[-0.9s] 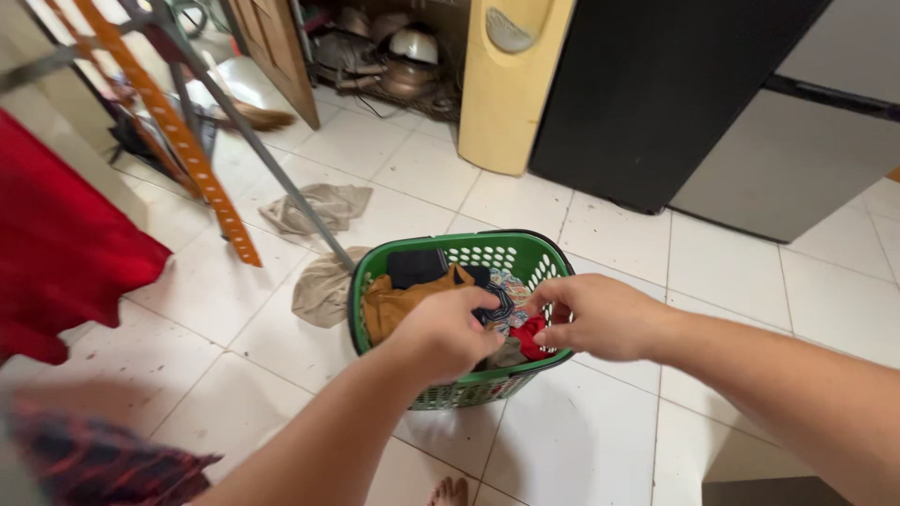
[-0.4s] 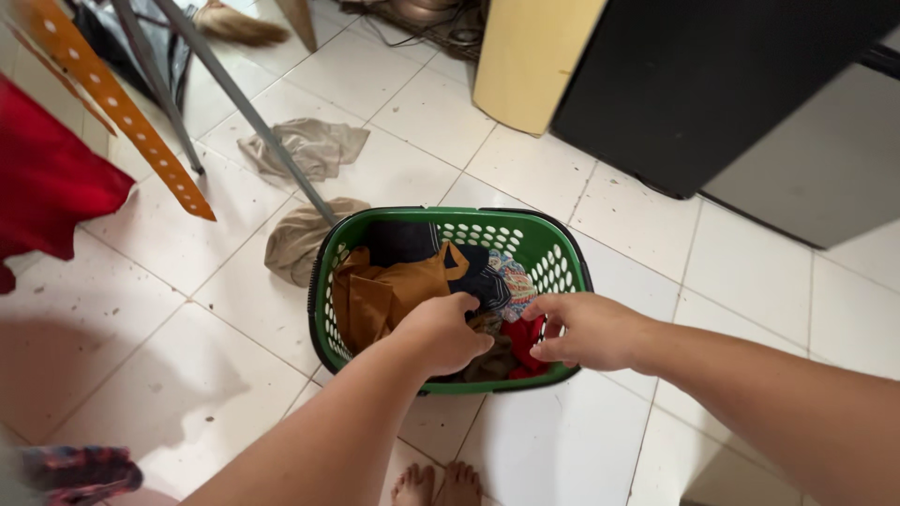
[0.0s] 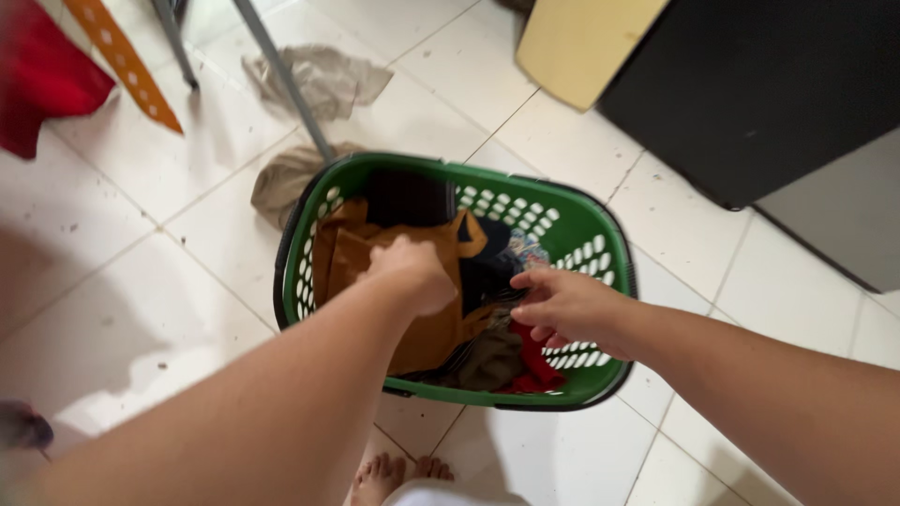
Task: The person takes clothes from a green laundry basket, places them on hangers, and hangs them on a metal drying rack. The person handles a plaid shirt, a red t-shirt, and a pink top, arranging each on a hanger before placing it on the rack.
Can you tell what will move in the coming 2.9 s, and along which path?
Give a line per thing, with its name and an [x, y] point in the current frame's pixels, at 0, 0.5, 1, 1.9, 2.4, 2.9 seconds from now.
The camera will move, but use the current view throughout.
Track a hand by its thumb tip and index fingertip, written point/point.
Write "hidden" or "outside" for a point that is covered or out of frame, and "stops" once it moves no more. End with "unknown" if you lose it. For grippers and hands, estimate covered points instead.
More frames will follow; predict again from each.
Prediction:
mustard brown garment: [411, 288] [434, 297] [421, 293] [460, 348] [406, 430] [406, 430]
dark navy garment: [487, 260] [487, 260] [488, 281] [757, 217] outside [850, 71]
left hand: [444, 292]/[425, 260] [439, 303]/[421, 233] [401, 334]/[397, 311] [457, 343]/[408, 284] [621, 153]/[571, 169] outside
right hand: [514, 311]/[516, 286] [487, 281]/[489, 263] [508, 299]/[514, 283] outside unknown

